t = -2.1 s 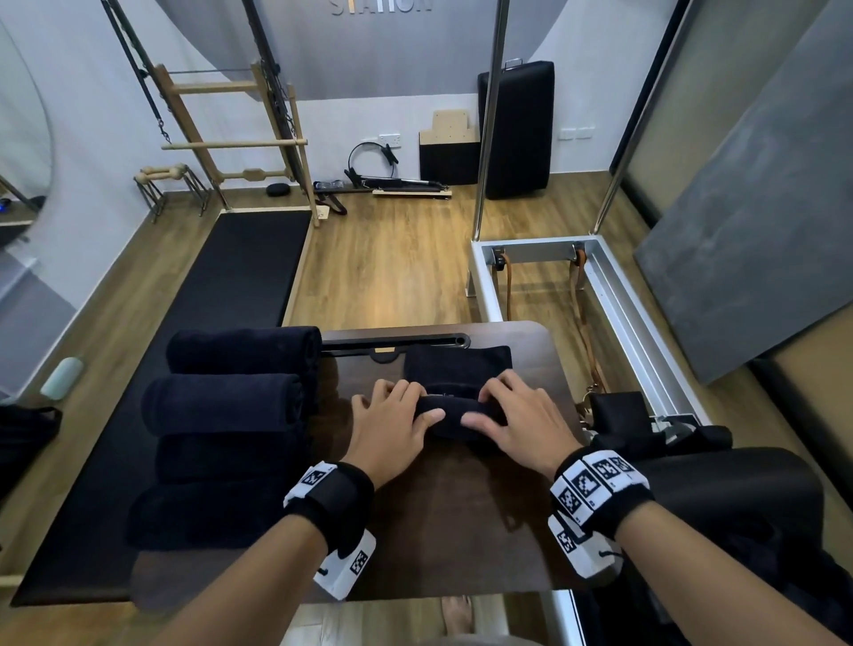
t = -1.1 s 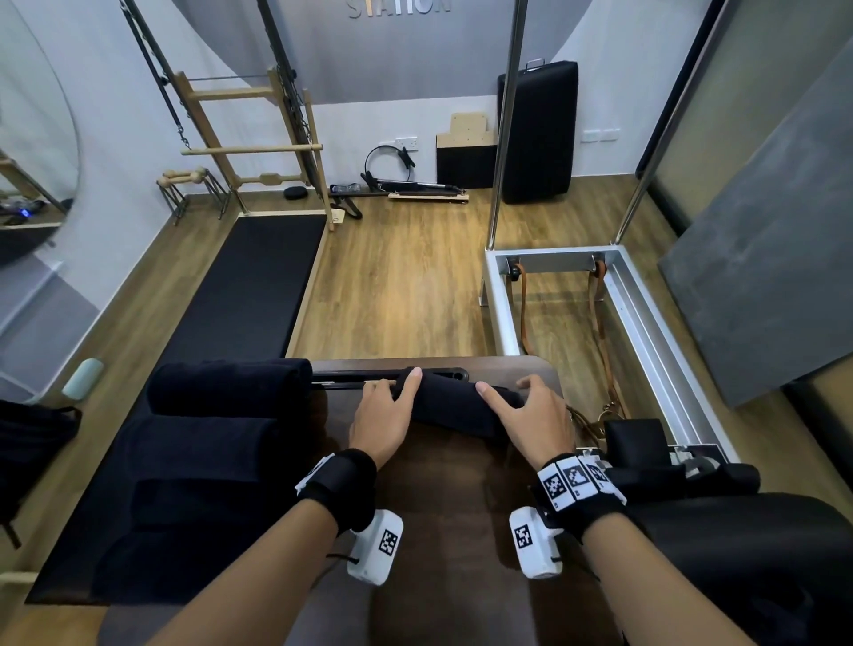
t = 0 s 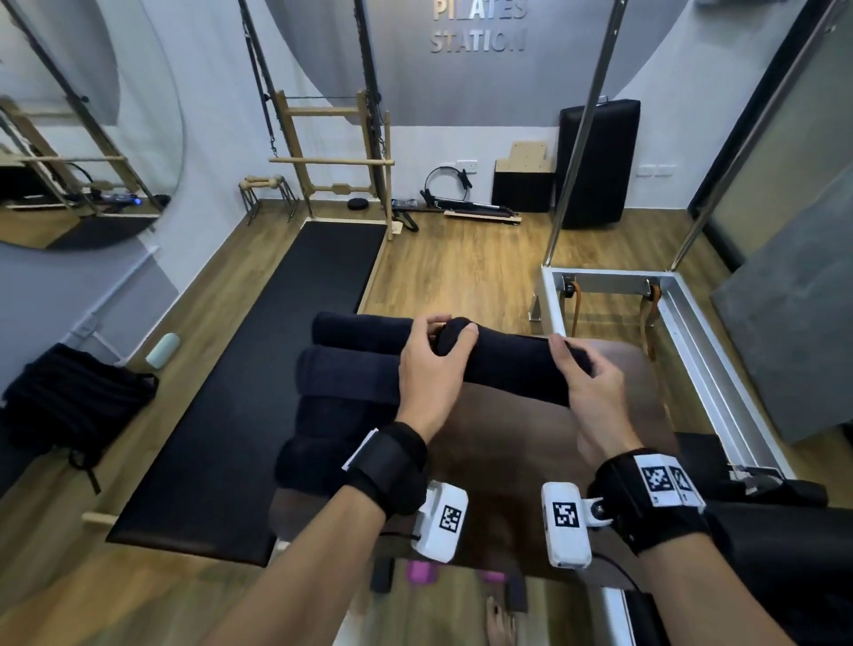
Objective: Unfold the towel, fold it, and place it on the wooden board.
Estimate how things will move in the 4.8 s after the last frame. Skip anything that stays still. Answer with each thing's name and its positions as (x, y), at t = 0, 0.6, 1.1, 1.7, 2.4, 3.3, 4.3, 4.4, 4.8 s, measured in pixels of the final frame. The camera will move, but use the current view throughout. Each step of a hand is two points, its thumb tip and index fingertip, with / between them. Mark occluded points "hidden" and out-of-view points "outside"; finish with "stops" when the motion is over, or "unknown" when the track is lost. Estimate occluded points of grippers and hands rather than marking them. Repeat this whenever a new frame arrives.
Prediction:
dark navy towel: (513, 362) (370, 409) (372, 408) (368, 413) hidden hidden (341, 418) stops
left hand: (471, 324)/(455, 316) (298, 391)/(290, 393) (291, 408)/(305, 398) (360, 425)/(341, 393) outside outside outside outside outside
right hand: (555, 338)/(545, 342) (384, 425)/(414, 405) (387, 429)/(407, 419) (439, 431)/(466, 411) outside outside outside outside outside

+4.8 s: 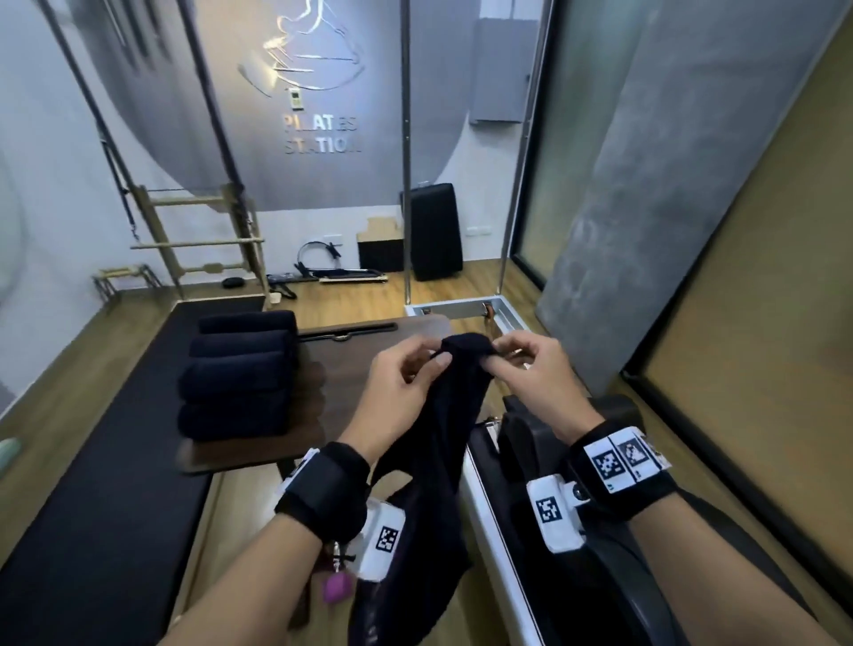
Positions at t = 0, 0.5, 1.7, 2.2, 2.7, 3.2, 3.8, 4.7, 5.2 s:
dark navy towel with white logo: (429, 480) (400, 473) (407, 460) (397, 397) (396, 412) (391, 419) (392, 402) (398, 408) (394, 400)
left hand: (448, 357)/(455, 354) (411, 410)/(392, 400) (289, 349)/(292, 368) (306, 303)/(297, 306) (319, 319)/(326, 321) (341, 332)/(332, 329) (341, 422)/(335, 419) (356, 350)/(349, 343) (337, 397)/(334, 402)
right hand: (481, 356)/(488, 359) (447, 347)/(442, 352) (505, 319)/(506, 322) (455, 287)/(454, 291) (433, 309)/(435, 314) (434, 319)/(436, 309) (457, 408)/(464, 401) (419, 342)/(421, 337) (449, 387)/(454, 391)

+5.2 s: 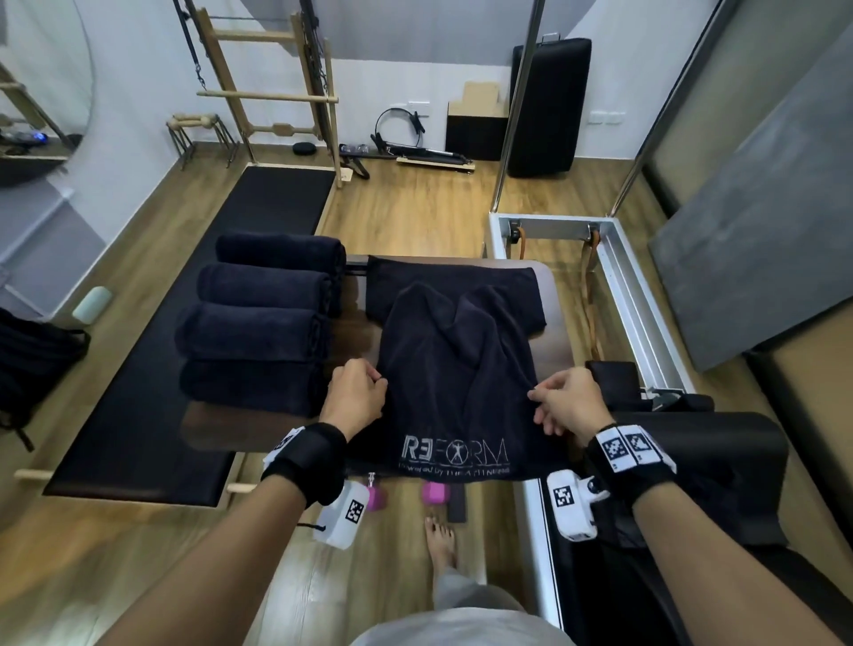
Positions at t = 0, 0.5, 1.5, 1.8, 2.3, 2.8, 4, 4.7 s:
dark navy towel with white logo: (456, 369) (461, 368) (462, 341) (471, 319) (463, 315) (460, 317) (498, 256) (490, 302)
left hand: (382, 378)/(377, 383) (424, 429)/(408, 410) (407, 361)/(396, 344) (389, 281)/(395, 276) (384, 251)/(385, 257) (387, 255)/(388, 258) (330, 135)/(315, 138) (293, 175)/(287, 181)
right hand: (536, 394)/(542, 400) (536, 421)/(531, 412) (561, 378)/(551, 365) (565, 289)/(558, 280) (524, 266)/(527, 266) (519, 275)/(522, 275) (721, 133)/(723, 141) (713, 178)/(702, 198)

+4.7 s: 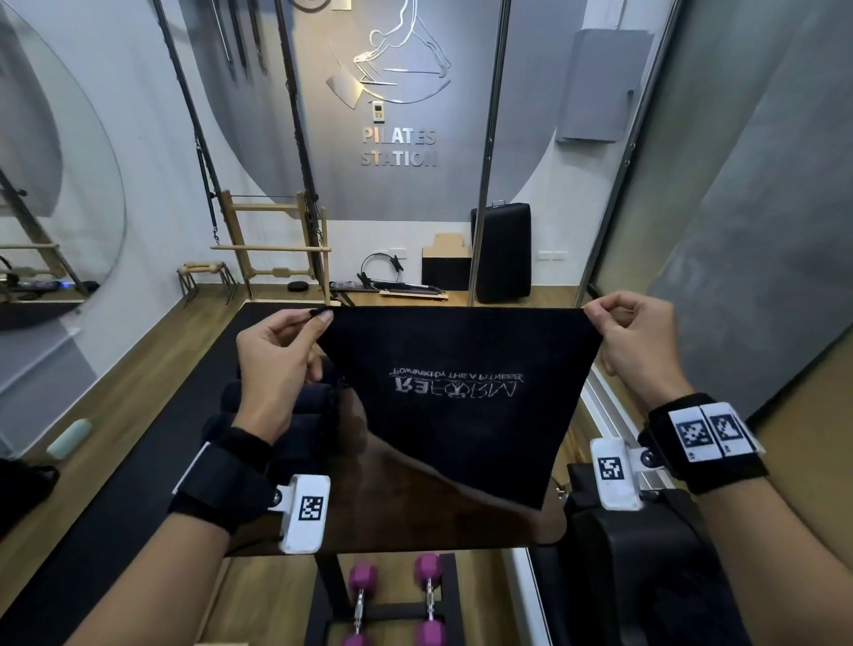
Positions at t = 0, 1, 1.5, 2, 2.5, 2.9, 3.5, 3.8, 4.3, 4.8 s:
dark navy towel with white logo: (460, 393) (448, 413) (452, 445) (447, 449) stops
left hand: (325, 314)/(321, 318) (346, 421)/(348, 421) (354, 409)/(355, 414) (387, 407)/(379, 397) (414, 426)/(403, 403) (430, 429)/(424, 405) (438, 463)/(436, 442) (432, 511)/(428, 469) (409, 530)/(414, 515) (397, 495)/(411, 488)
right hand: (591, 307)/(586, 319) (559, 418)/(556, 424) (533, 401)/(533, 409) (514, 400)/(512, 406) (511, 401)/(519, 408) (498, 412)/(497, 410) (479, 500)/(468, 503) (477, 526)/(464, 513) (477, 530)/(475, 509) (475, 504)/(477, 500)

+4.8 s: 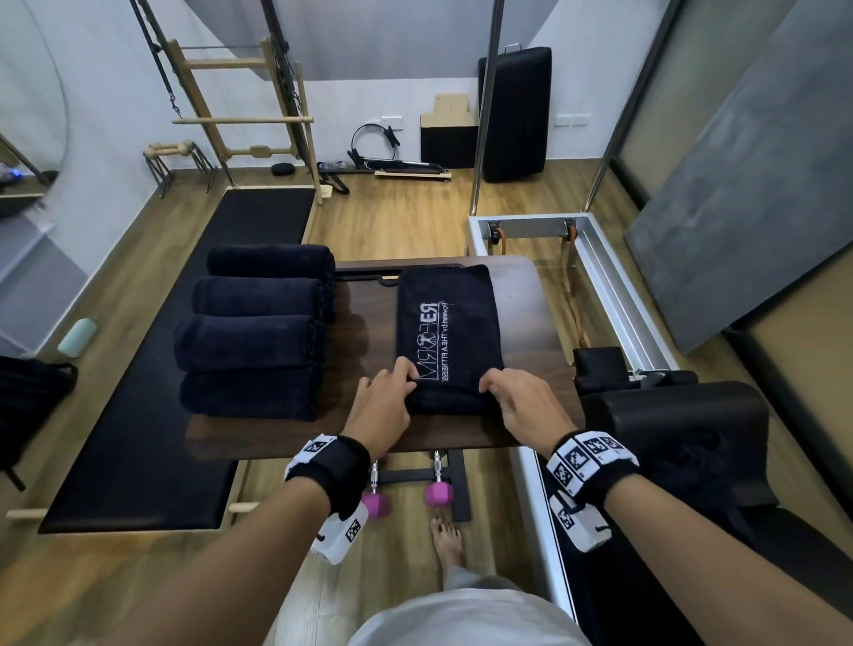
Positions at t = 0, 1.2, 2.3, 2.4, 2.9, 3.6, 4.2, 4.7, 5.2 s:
dark navy towel with white logo: (448, 340) (447, 329) (449, 319) (448, 317) (452, 317) (444, 306) (445, 287) (448, 279) (453, 266)
left hand: (399, 390)/(415, 383) (437, 385)/(430, 381) (432, 359)/(430, 353) (426, 347)/(427, 355) (435, 354)/(424, 331) (415, 308)/(414, 314) (420, 284)/(408, 295) (411, 261)/(394, 284) (410, 247)/(407, 268)
right hand: (483, 397)/(486, 393) (478, 370)/(482, 381) (476, 353)/(467, 343) (466, 346)/(468, 332) (484, 342)/(467, 338) (477, 323)/(463, 314) (465, 301)/(464, 288) (466, 268)/(488, 281) (477, 248)/(484, 265)

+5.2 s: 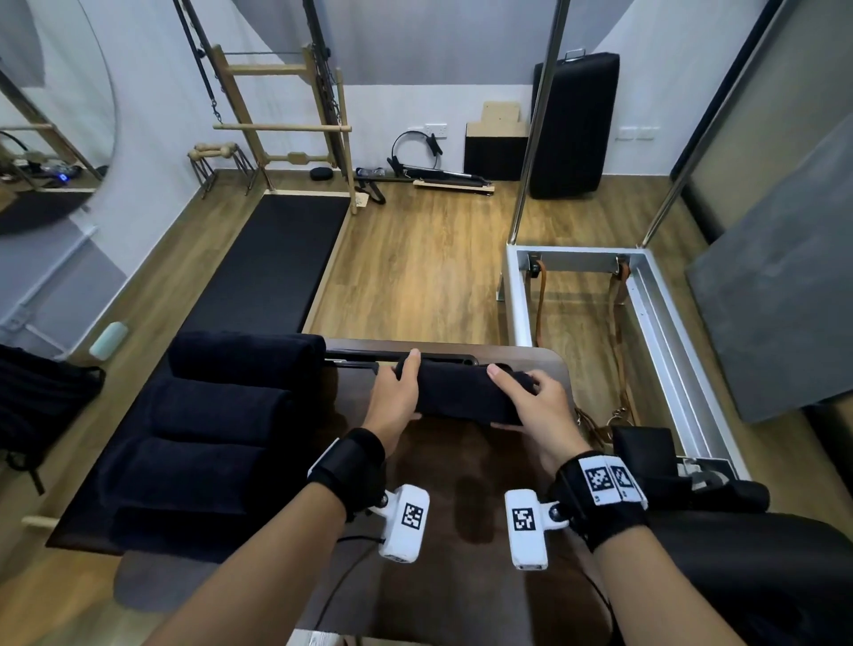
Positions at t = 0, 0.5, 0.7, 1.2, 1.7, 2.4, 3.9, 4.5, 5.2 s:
dark navy towel with white logo: (460, 392) (338, 340) (236, 347) (197, 364) (202, 366) (204, 373) stops
left hand: (413, 348)/(410, 367) (283, 281)/(280, 294) (181, 291)/(183, 305) (132, 322)/(165, 334) (132, 340)/(142, 320) (586, 636)/outside outside outside outside
right hand: (495, 367)/(504, 380) (386, 317)/(389, 320) (272, 346)/(289, 328) (240, 349)/(260, 360) (246, 350)/(317, 339) (583, 640)/(566, 619) outside outside outside

